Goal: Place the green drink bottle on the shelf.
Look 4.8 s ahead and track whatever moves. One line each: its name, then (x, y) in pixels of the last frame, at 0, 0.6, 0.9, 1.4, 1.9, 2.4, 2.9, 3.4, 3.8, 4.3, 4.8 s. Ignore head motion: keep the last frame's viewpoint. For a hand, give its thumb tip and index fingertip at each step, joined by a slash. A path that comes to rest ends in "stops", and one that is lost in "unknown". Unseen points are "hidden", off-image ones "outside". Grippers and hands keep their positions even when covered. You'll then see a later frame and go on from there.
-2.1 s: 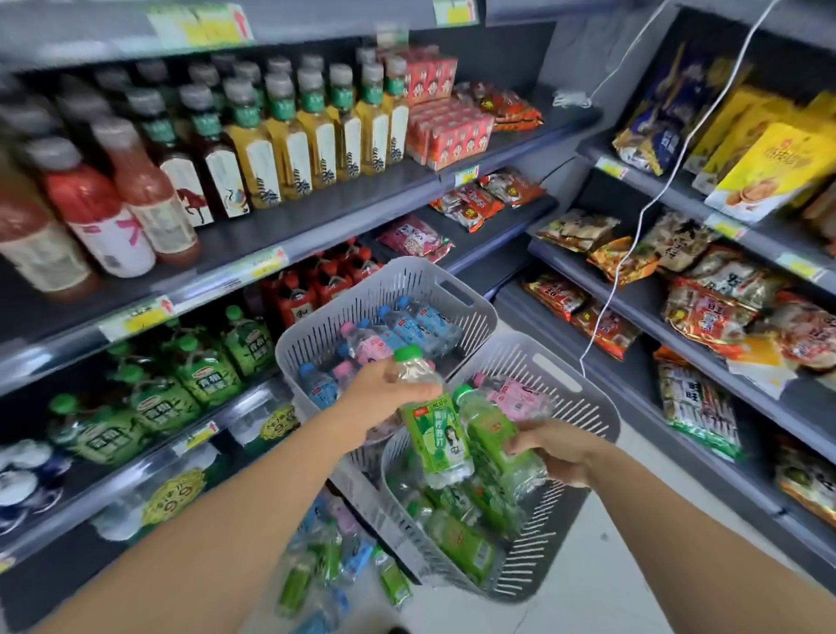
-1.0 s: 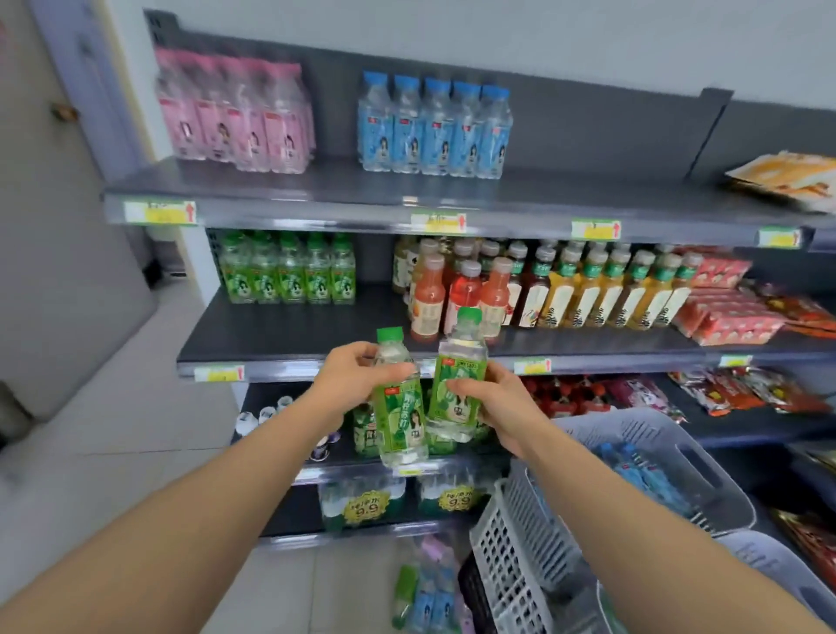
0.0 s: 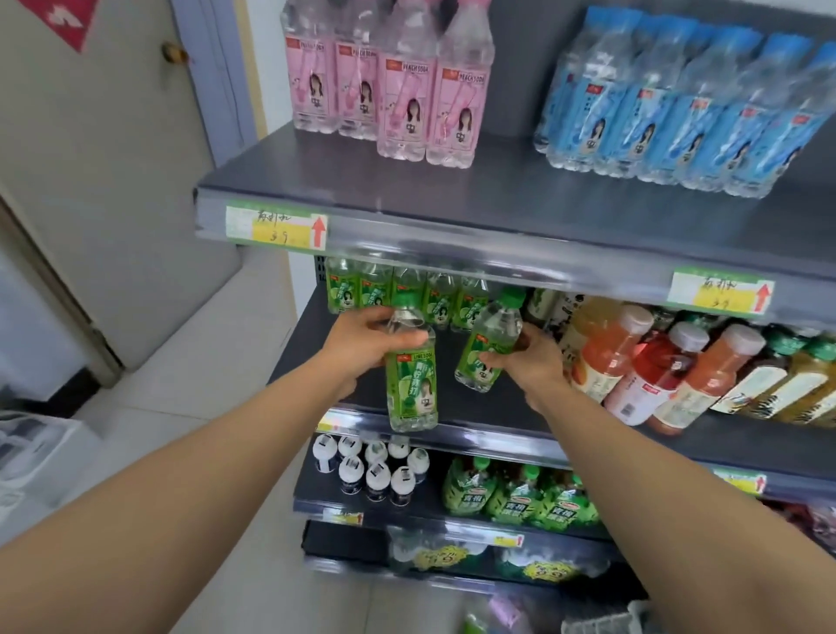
green-label drink bottle: (410, 366) (416, 342) (420, 337) (433, 316) (440, 314) stops
green-label drink bottle: (490, 341) (470, 320) stops
left hand: (432, 335)/(398, 310) (430, 326)/(399, 301) (433, 327)/(406, 297) (445, 311)/(421, 279) (451, 312)/(430, 280) (431, 337)/(413, 295) (433, 395)/(422, 356) (575, 585)/(570, 527) outside outside outside
right hand: (475, 354)/(506, 325) (463, 338)/(477, 311) (465, 333)/(480, 304) (469, 333)/(486, 308) (471, 338)/(481, 318) (476, 342)/(493, 322) (485, 393)/(501, 367) (687, 616)/(701, 589) outside outside outside

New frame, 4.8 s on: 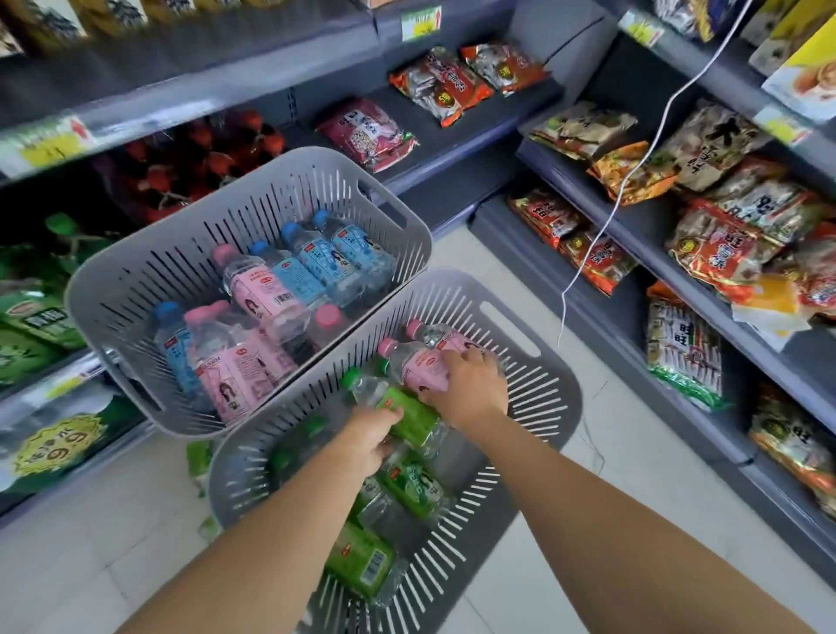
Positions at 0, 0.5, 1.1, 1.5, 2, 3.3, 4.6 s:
green-label drink bottle: (396, 409) (389, 414) (146, 425) hidden hidden hidden hidden
pink-label drink bottle: (421, 367) (438, 405) (293, 366) outside hidden hidden hidden
left hand: (404, 413)/(399, 411) (417, 397)/(393, 411) (146, 385)/(202, 389) unknown
right hand: (423, 393)/(446, 350) (428, 414)/(445, 411) (264, 438)/(282, 385) unknown

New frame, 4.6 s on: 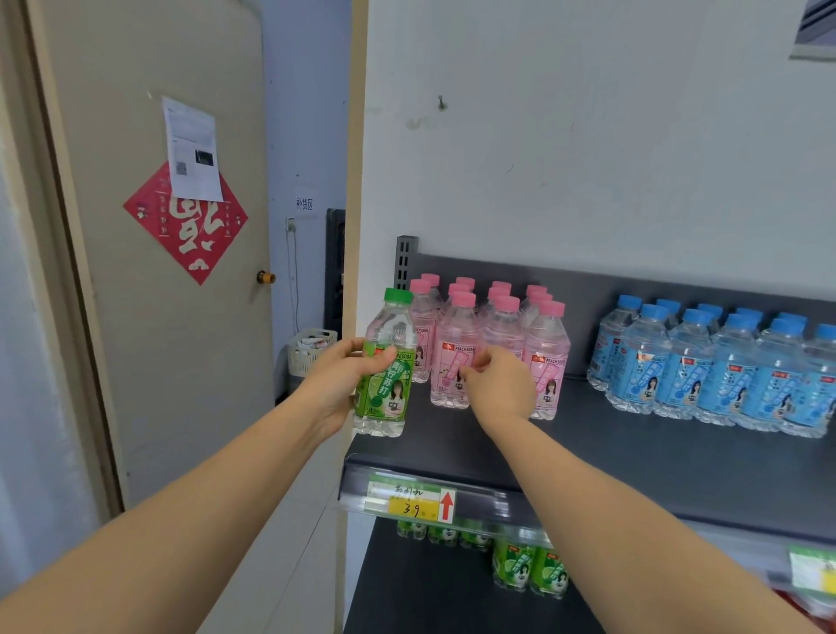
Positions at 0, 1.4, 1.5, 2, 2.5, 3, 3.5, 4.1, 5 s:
green-label drink bottle: (385, 365) (472, 512) (486, 564) outside (473, 575) (477, 546) stops
left hand: (397, 353)/(389, 345) (491, 519)/(463, 473) (503, 581)/(474, 531) outside/(474, 633) (469, 571)/(466, 553) (469, 527)/(470, 513) (475, 522)/(474, 516) (504, 610)/(496, 612) outside
right hand: (467, 363)/(474, 368) (510, 506)/(505, 471) (528, 563)/(519, 520) outside/(510, 626) (487, 582)/(494, 552) (502, 541)/(493, 529) (513, 547)/(506, 514) outside/(550, 629) unknown

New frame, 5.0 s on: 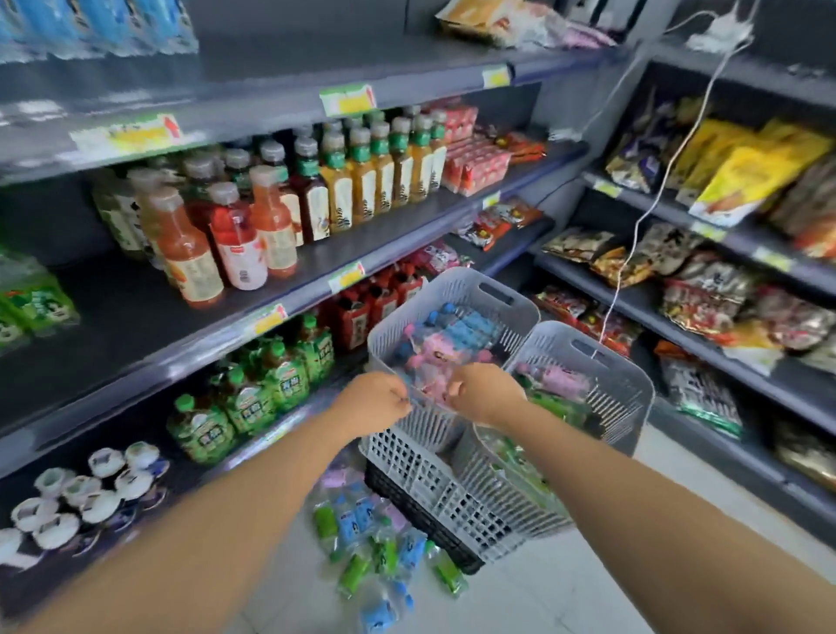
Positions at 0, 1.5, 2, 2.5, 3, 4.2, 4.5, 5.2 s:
green-label drink bottle: hidden (559, 447) (560, 460) (561, 417) (466, 450) outside outside outside
green-label drink bottle: hidden (547, 461) (556, 449) (572, 390) (492, 405) outside outside outside
left hand: (407, 404)/(396, 418) (544, 451)/(523, 436) (544, 449)/(519, 441) (536, 375)/(525, 380) (463, 418)/(454, 417) outside outside outside
right hand: (453, 394)/(449, 395) (552, 474)/(557, 469) (537, 440)/(542, 446) (561, 383)/(550, 390) (477, 391)/(451, 393) outside outside outside

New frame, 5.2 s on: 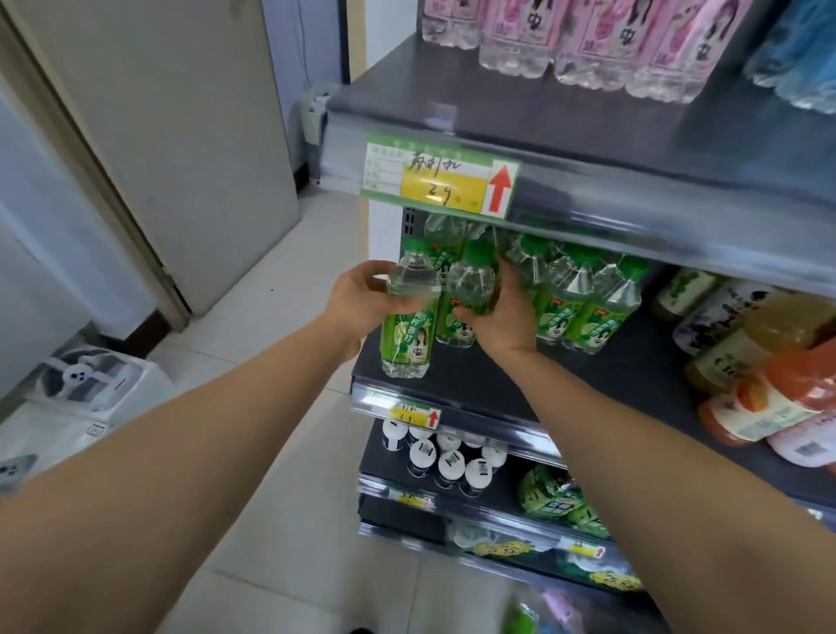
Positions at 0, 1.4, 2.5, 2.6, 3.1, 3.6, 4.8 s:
green-label drink bottle: (410, 311) (418, 283) (431, 276) stops
green-label drink bottle: (466, 294) (470, 285) (471, 286) (471, 285) (478, 281) stops
left hand: (427, 306)/(404, 274) (424, 292)/(413, 246) (431, 290)/(414, 244) (428, 298)/(410, 246) (432, 349)/(422, 313) (486, 427)/(484, 381) outside
right hand: (452, 308)/(492, 257) (478, 232)/(486, 233) (496, 239)/(497, 243) (500, 243)/(503, 249) (520, 353)/(525, 328) (634, 464)/(628, 432) outside

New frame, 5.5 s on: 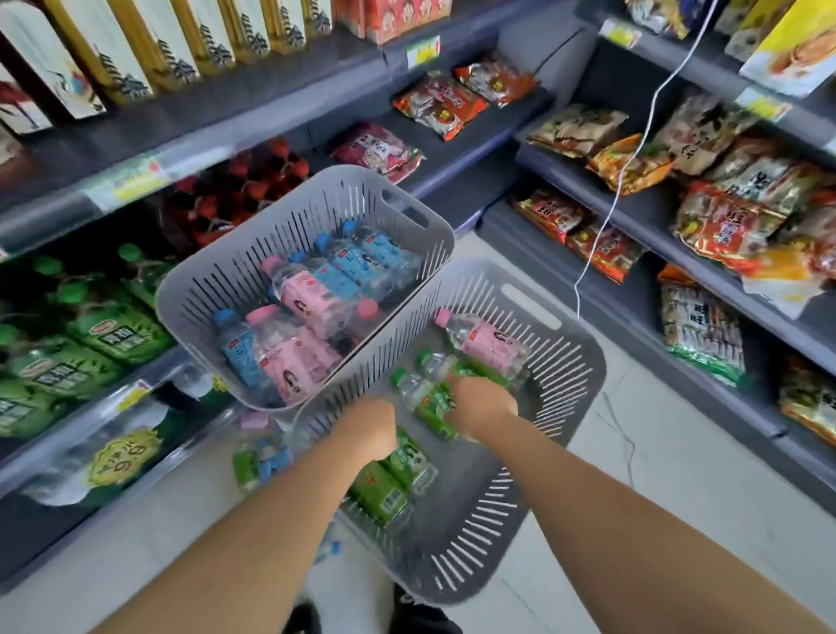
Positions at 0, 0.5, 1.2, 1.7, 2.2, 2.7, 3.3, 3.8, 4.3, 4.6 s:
green-label drink bottle: (405, 457) (420, 452) (421, 463) (411, 424) (171, 474) outside hidden outside outside outside
green-label drink bottle: (426, 404) (415, 415) (441, 446) (449, 387) (362, 320) (70, 298) outside outside outside outside
left hand: (384, 433)/(375, 441) (402, 425)/(394, 424) (430, 453)/(417, 433) (427, 416)/(397, 381) (219, 434)/(172, 378) outside unknown
right hand: (462, 415)/(455, 399) (438, 403)/(442, 395) (432, 423)/(447, 402) (444, 396)/(445, 351) (271, 404)/(298, 332) outside outside outside outside outside

